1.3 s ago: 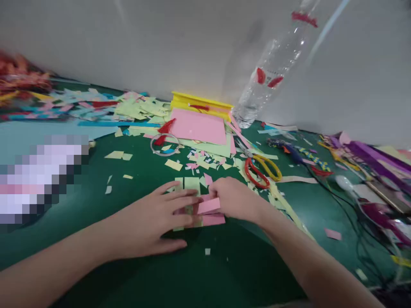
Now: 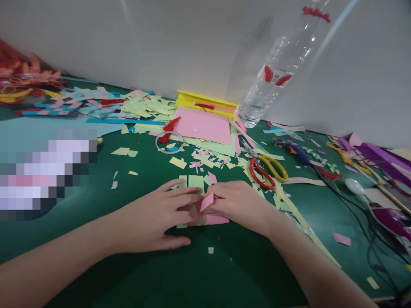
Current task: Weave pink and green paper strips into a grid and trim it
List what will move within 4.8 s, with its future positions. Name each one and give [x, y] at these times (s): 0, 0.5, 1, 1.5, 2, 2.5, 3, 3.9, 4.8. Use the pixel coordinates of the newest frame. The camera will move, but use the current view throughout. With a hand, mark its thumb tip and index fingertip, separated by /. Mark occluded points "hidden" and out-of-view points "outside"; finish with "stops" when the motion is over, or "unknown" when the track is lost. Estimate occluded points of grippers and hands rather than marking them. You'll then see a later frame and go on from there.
right hand: [214, 206]/[207, 210] [210, 208]/[211, 211] [212, 209]/[211, 213] [213, 209]/[211, 213] [214, 209]/[211, 214] [212, 209]/[212, 213] [207, 213]/[213, 211] [208, 209]/[209, 214] [210, 207]/[213, 208]

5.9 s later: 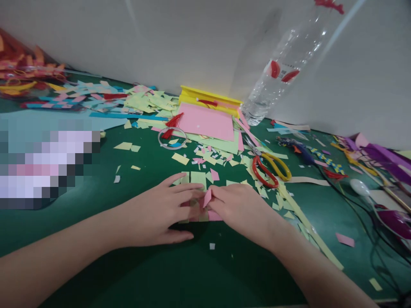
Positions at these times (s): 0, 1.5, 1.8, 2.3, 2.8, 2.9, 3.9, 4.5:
left hand: [190, 231]/[209, 217] [190, 232]/[207, 218] [191, 232]/[205, 219] [191, 234]/[206, 217] [191, 232]/[198, 214] [192, 233]/[199, 212] [191, 231]/[199, 220] [190, 231]/[201, 219]
right hand: [216, 205]/[214, 209] [210, 208]/[216, 210] [215, 206]/[214, 208] [209, 201]/[199, 205] [210, 204]/[211, 207] [209, 204]/[210, 207] [214, 205]/[210, 209] [210, 205]/[211, 209]

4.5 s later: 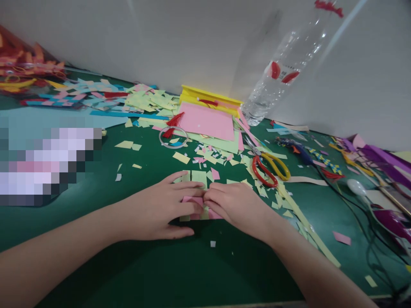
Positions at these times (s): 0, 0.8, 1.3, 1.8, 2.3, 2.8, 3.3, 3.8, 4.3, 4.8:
right hand: [211, 203]/[211, 208] [211, 205]/[211, 208] [210, 203]/[209, 208] [212, 202]/[210, 209] [216, 204]/[213, 208] [210, 203]/[214, 205] [212, 205]/[213, 207] [213, 204]/[214, 207] [210, 205]/[215, 207] [215, 198]/[214, 199]

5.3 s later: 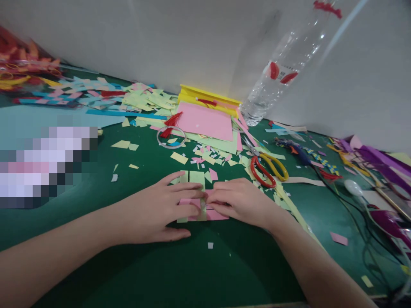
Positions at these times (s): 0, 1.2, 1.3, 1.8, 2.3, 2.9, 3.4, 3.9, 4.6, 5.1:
right hand: [210, 205]/[210, 207] [211, 201]/[212, 206] [211, 201]/[212, 205] [211, 199]/[213, 198] [208, 206]/[210, 207] [209, 203]/[211, 207] [211, 200]/[210, 204] [213, 195]/[209, 197] [207, 203]/[209, 210] [205, 203]/[207, 213]

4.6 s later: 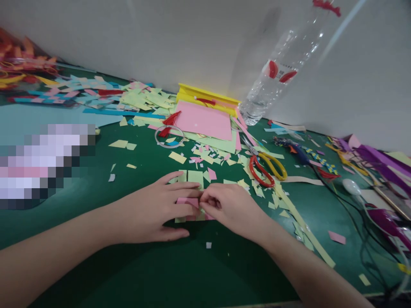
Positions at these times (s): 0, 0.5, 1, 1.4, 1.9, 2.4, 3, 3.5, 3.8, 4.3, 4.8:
left hand: [186, 229]/[199, 218] [186, 227]/[198, 219] [185, 228]/[198, 219] [185, 229]/[199, 218] [186, 230]/[199, 218] [186, 230]/[196, 219] [185, 229]/[201, 218] [184, 233]/[199, 218] [184, 231]/[212, 212] [184, 230]/[209, 202] [185, 228]/[215, 209]
right hand: [205, 203]/[207, 210] [203, 202]/[205, 212] [204, 203]/[205, 213] [205, 203]/[204, 210] [206, 208]/[206, 211] [206, 207]/[210, 211] [214, 199]/[217, 202] [236, 158]/[238, 162] [234, 173]/[223, 177] [225, 206]/[211, 208] [219, 215]/[212, 199]

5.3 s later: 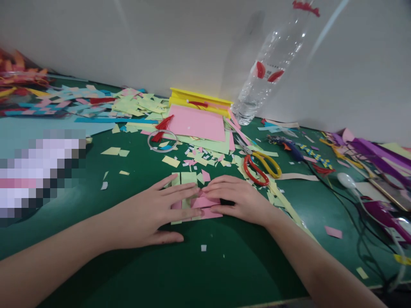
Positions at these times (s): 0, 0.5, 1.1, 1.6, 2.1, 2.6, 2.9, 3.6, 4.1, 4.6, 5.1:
woven pink and green paper strip grid: [193, 200] [194, 201] [193, 200] [193, 200] [192, 200] [189, 202] [189, 203] [182, 199] [179, 178] [175, 184] [175, 185]
left hand: [179, 234]/[206, 213] [180, 235]/[205, 214] [180, 235]/[204, 214] [179, 234]/[204, 215] [179, 199]/[192, 180] [182, 205]/[178, 178] [181, 213]/[180, 177] [174, 185]/[175, 159] [168, 178]/[152, 133] [173, 183]/[172, 190] [179, 189]/[181, 180]
right hand: [212, 209]/[204, 199] [207, 220]/[193, 208] [211, 220]/[201, 204] [213, 217]/[209, 205] [222, 188]/[218, 188] [196, 225]/[193, 212] [202, 197]/[195, 188] [188, 189]/[185, 164] [190, 182]/[190, 178] [183, 192]/[184, 191] [187, 188]/[187, 190]

